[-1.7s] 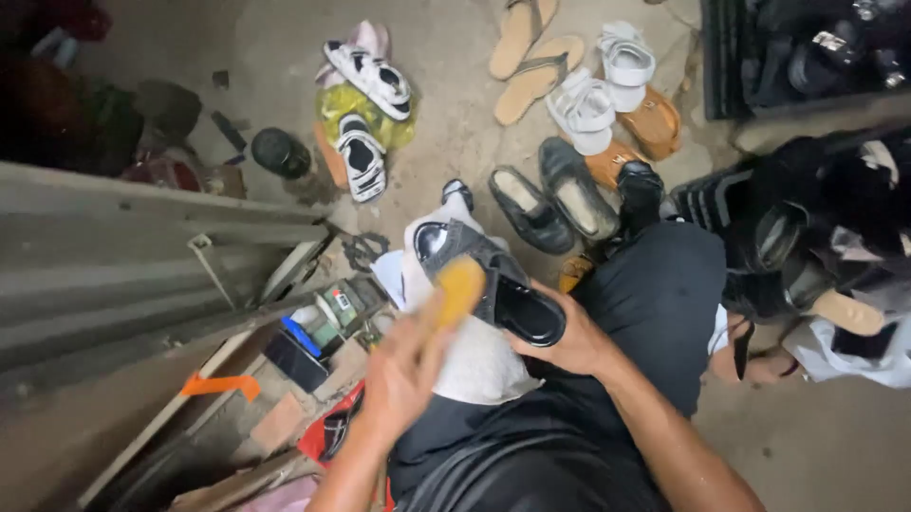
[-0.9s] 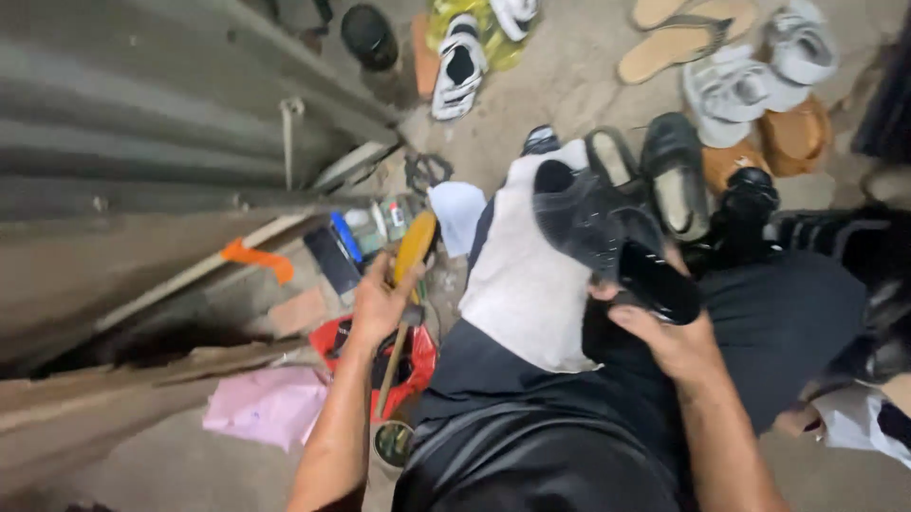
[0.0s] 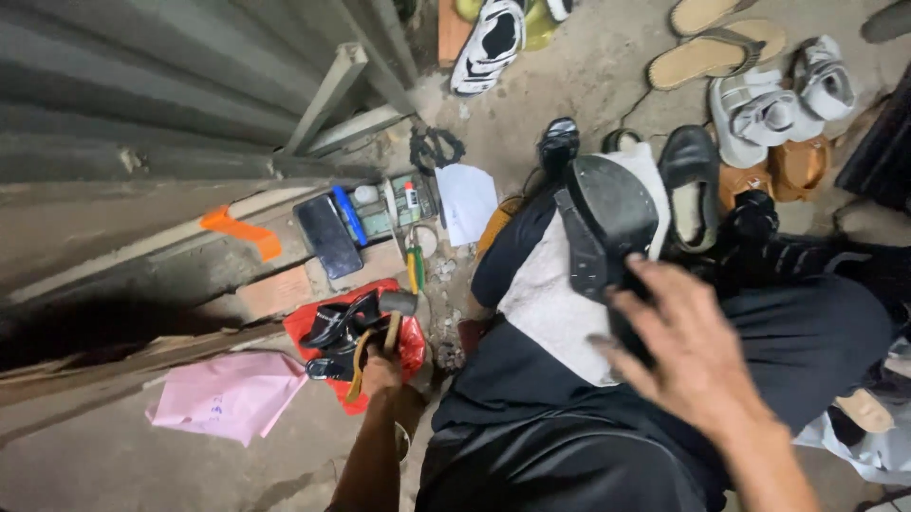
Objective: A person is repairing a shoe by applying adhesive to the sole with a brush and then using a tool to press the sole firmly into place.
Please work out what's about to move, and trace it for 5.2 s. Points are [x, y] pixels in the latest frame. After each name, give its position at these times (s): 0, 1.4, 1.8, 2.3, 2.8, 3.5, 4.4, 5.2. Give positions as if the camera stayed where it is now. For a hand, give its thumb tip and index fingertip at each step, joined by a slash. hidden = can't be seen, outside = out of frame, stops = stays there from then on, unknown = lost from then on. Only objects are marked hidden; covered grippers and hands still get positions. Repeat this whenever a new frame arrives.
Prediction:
black heeled sandal: [615, 249] [650, 238] [632, 228] [629, 240] [653, 256] [657, 266] [625, 237] [600, 210]
rubber mallet with wooden handle: [396, 316] [567, 324] [689, 292] [693, 245] [699, 166] [574, 223] [608, 290] [561, 307]
left hand: [395, 347]/[381, 347] [552, 359]/[545, 320] [648, 307]/[647, 264] [653, 268]/[631, 232] [610, 200]/[631, 204] [557, 247]/[542, 226] [579, 321]/[567, 285] [557, 359]/[546, 374]
right hand: [593, 351]/[614, 292] [643, 302]/[671, 288] [633, 298]/[656, 284] [626, 294]/[663, 242] [668, 329]/[688, 260] [674, 324]/[692, 257] [618, 308]/[661, 239] [598, 264]/[652, 204]

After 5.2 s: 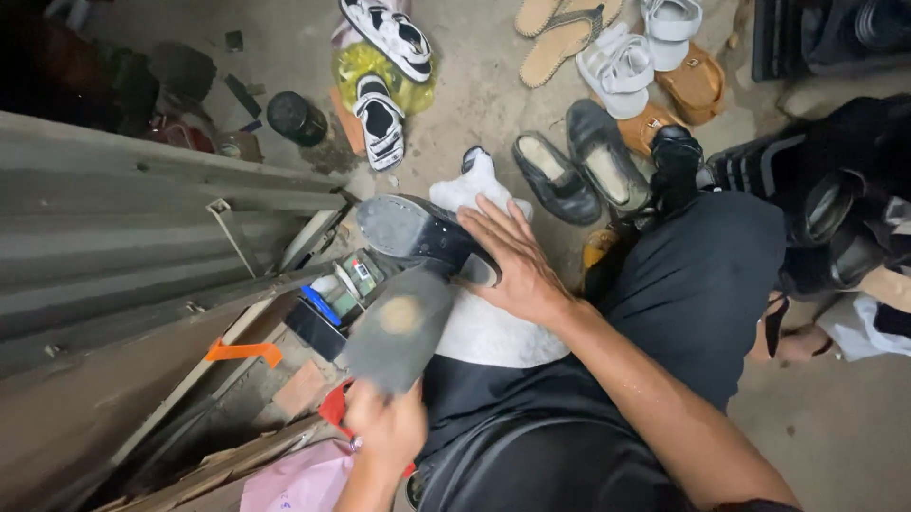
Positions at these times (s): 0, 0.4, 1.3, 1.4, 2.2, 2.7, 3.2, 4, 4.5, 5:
black heeled sandal: [427, 238] [427, 242] [451, 262] [456, 269] [496, 273] [495, 266] [481, 255] [478, 248] [487, 255] [490, 265]
rubber mallet with wooden handle: [397, 330] [447, 293] [399, 253] [378, 259] [388, 243] [385, 279] [417, 272] [453, 323] [427, 300] [352, 252]
left hand: [409, 372]/[407, 387] [438, 327]/[431, 290] [399, 276]/[399, 265] [377, 296]/[390, 304] [385, 264]/[397, 250] [388, 306]/[408, 310] [421, 300]/[406, 273] [440, 355]/[435, 320] [421, 334]/[427, 313] [355, 283]/[377, 271]
right hand: [457, 277]/[460, 216] [467, 287]/[466, 225] [462, 285]/[464, 246] [477, 292]/[481, 252] [535, 307]/[535, 270] [528, 295]/[535, 265] [498, 302]/[520, 261] [496, 316]/[520, 255] [503, 304]/[509, 241] [525, 307]/[512, 242]

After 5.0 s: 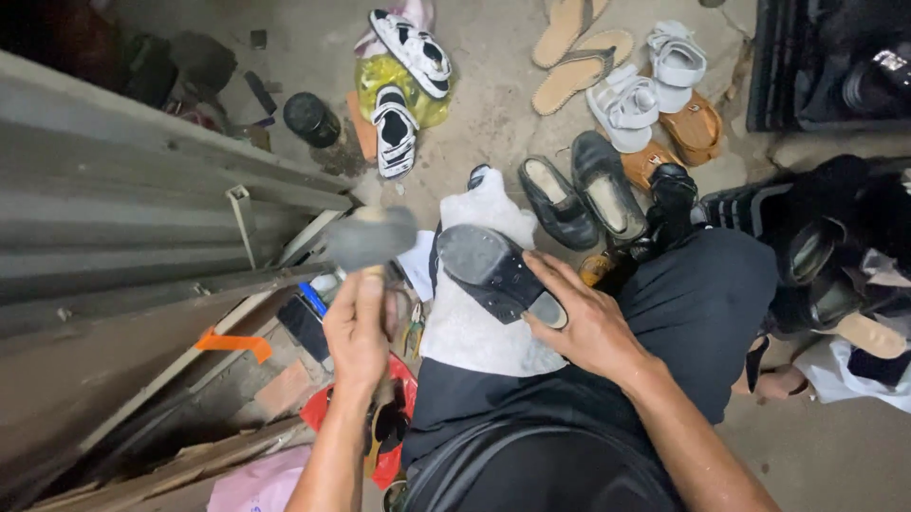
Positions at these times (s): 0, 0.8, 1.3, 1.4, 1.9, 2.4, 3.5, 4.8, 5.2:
black heeled sandal: [500, 274] [505, 268] [482, 269] [482, 264] [491, 280] [494, 296] [490, 287] [493, 311] [491, 313]
rubber mallet with wooden handle: [370, 249] [424, 304] [414, 283] [380, 273] [403, 268] [427, 279] [370, 237] [445, 288] [437, 290]
left hand: [371, 279]/[392, 269] [410, 333]/[400, 358] [408, 315]/[422, 318] [377, 309]/[390, 337] [394, 299]/[415, 294] [426, 304]/[433, 282] [380, 270]/[394, 283] [434, 318]/[424, 293] [428, 318]/[421, 281]
right hand: [530, 317]/[523, 254] [535, 241]/[552, 217] [490, 227]/[494, 187] [483, 231]/[489, 182] [478, 253]/[486, 187] [489, 259]/[493, 223] [463, 274]/[463, 224] [464, 277]/[456, 230] [455, 277]/[454, 229]

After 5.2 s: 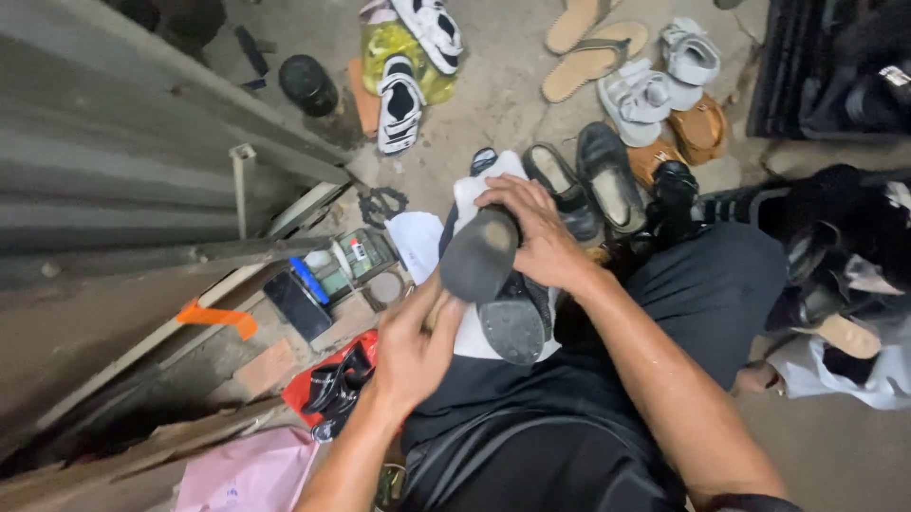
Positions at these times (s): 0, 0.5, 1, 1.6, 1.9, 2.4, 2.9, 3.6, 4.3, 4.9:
black heeled sandal: [512, 294] [512, 235] [535, 267] [541, 255] [543, 264] [532, 267] [519, 254] [510, 243] [503, 243] [549, 253]
rubber mallet with wooden handle: [473, 266] [473, 297] [468, 277] [436, 274] [408, 253] [467, 242] [453, 251] [470, 275] [476, 311] [360, 273]
left hand: [461, 295]/[456, 255] [459, 332]/[448, 296] [455, 303]/[450, 274] [433, 305]/[429, 328] [409, 287]/[420, 298] [462, 269]/[465, 253] [455, 281]/[457, 284] [461, 307]/[448, 270] [468, 338]/[461, 306] [398, 317]/[382, 302]
right hand: [477, 256]/[478, 205] [524, 180]/[547, 162] [562, 279]/[565, 231] [567, 279]/[580, 239] [563, 300]/[572, 250] [552, 292]/[549, 239] [529, 280]/[537, 231] [517, 313]/[537, 236] [502, 321]/[538, 240] [592, 273]/[560, 267]

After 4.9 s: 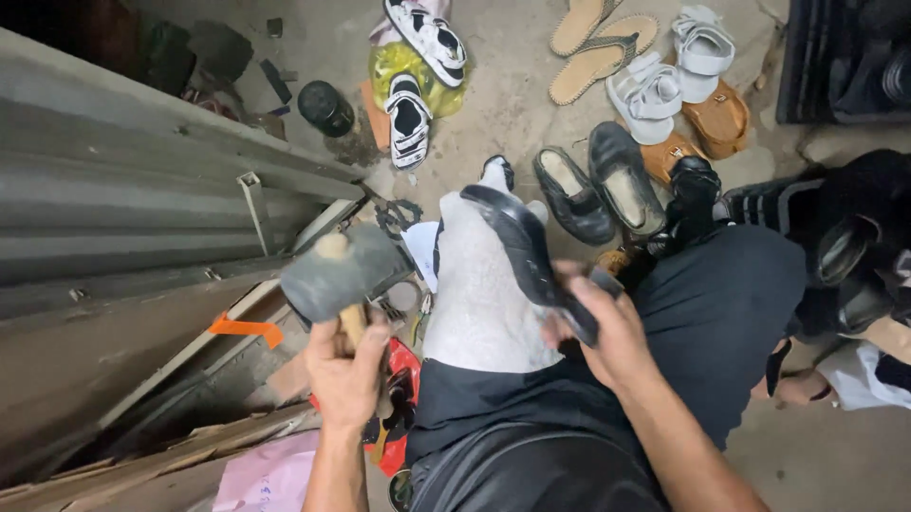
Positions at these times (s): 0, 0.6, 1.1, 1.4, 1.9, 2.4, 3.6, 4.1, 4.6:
black heeled sandal: [530, 259] [523, 266] [523, 272] [519, 264] [500, 272] [462, 245] [496, 249] [529, 245] [551, 233]
rubber mallet with wooden handle: [344, 284] [459, 242] [456, 216] [462, 210] [471, 194] [483, 252] [453, 324] [424, 276] [409, 335]
left hand: [381, 326]/[367, 311] [447, 273]/[453, 248] [446, 246]/[442, 236] [444, 238]/[440, 226] [451, 222]/[454, 204] [463, 277]/[464, 268] [440, 350]/[441, 374] [432, 301]/[429, 280] [413, 359]/[413, 358]
right hand: [572, 278]/[543, 272] [606, 316]/[573, 265] [527, 339]/[542, 274] [531, 331]/[537, 273] [514, 351]/[535, 269] [475, 314]/[483, 249] [508, 305]/[521, 253] [529, 307]/[551, 254] [565, 286]/[594, 247]

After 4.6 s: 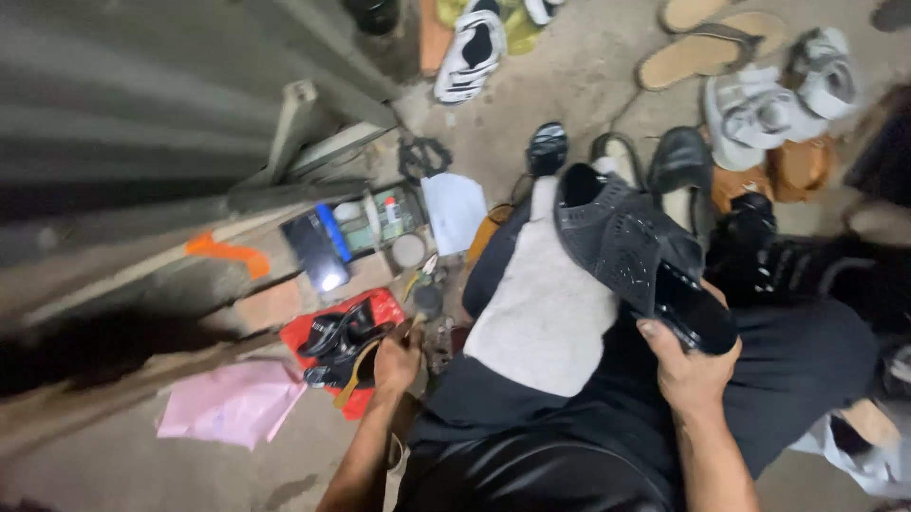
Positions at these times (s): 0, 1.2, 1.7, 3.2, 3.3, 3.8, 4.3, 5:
black heeled sandal: [641, 259] [633, 160] [686, 223] hidden [658, 232] [618, 323] [590, 336] [595, 329]
yellow wooden shoe brush: [359, 370] [359, 370] [359, 370] [315, 376] [348, 355] [531, 327] [527, 303] [475, 235]
rubber mallet with wooden handle: [424, 306] hidden [446, 271] [446, 271] [446, 271] [446, 271] hidden hidden
left hand: [418, 328]/[414, 324] [387, 373]/[382, 375] [368, 403]/[369, 399] [326, 389]/[316, 382] [358, 371]/[346, 363] [529, 368]/[516, 328] [526, 349]/[517, 310] [482, 268]/[466, 221]
right hand: [642, 323]/[686, 291] [697, 183]/[673, 184] [732, 234]/[727, 225] unknown

